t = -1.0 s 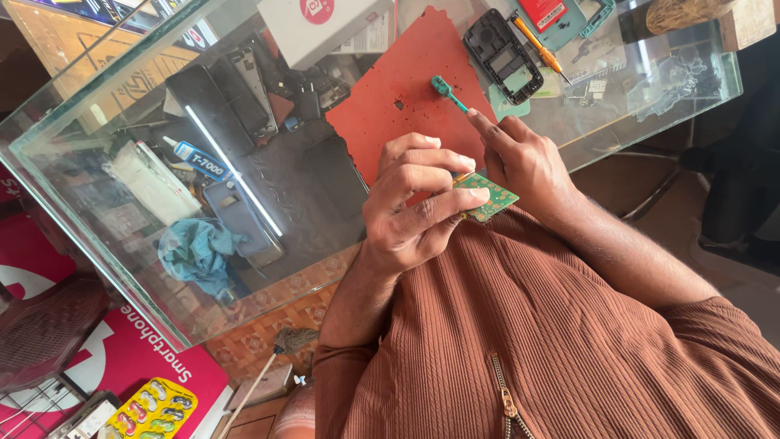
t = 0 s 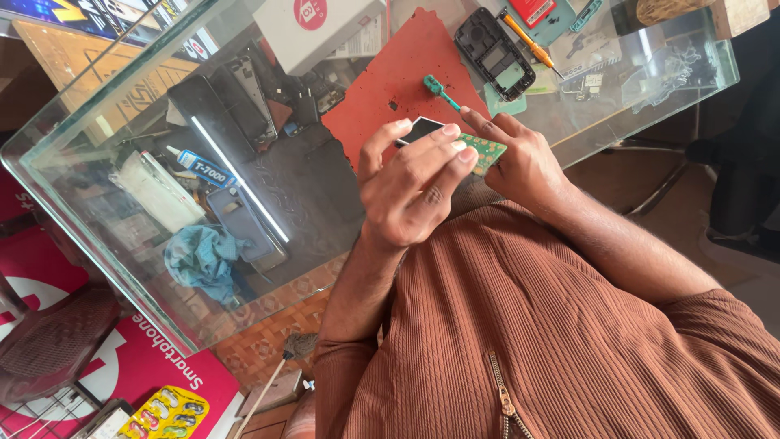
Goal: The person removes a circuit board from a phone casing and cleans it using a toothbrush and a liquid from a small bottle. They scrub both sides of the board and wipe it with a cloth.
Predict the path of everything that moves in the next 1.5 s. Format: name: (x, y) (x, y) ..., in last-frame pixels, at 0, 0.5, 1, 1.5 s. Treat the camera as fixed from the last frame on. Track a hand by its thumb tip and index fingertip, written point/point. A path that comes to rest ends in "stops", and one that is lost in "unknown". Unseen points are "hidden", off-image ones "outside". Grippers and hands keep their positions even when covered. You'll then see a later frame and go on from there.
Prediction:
green phone circuit board: (458, 144) (456, 175) (415, 121) (400, 119)
teal toothbrush: (453, 104) (454, 102) (456, 103) (444, 122)
left hand: (471, 159)/(470, 155) (455, 149)/(447, 132) (413, 120)/(413, 98) (422, 122)/(417, 117)
right hand: (491, 161)/(464, 108) (485, 146)/(465, 107) (488, 140)/(468, 108) (475, 166)/(455, 129)

